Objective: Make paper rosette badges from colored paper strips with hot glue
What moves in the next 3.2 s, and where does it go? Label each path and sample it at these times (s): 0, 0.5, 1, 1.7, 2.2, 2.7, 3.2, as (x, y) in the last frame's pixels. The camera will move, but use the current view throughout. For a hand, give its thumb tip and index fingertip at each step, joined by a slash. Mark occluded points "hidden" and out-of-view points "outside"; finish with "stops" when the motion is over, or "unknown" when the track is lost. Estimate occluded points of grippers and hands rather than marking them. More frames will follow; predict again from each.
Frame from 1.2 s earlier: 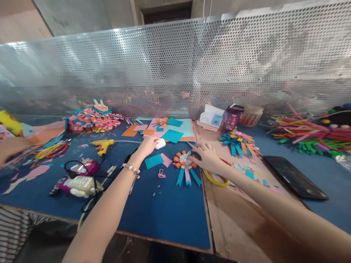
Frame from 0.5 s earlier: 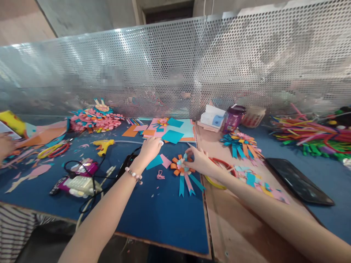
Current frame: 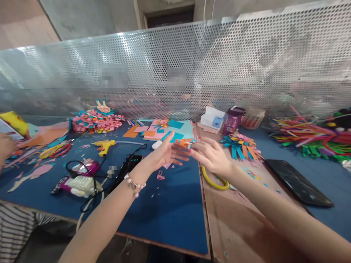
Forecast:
orange, teal and pink paper rosette: (185, 145) (180, 144) (184, 151) (184, 153) (184, 154) (189, 161) (189, 160)
left hand: (175, 133)/(187, 148) (176, 140)/(176, 138) (183, 148)/(183, 145) (186, 150)/(181, 142) (185, 151)/(181, 144) (157, 132)/(158, 129) (151, 137)/(150, 133)
right hand: (196, 153)/(185, 152) (196, 153)/(196, 149) (192, 147)/(191, 152) (189, 151)/(187, 153) (189, 151)/(187, 155) (195, 164)/(190, 164) (158, 199)/(161, 195)

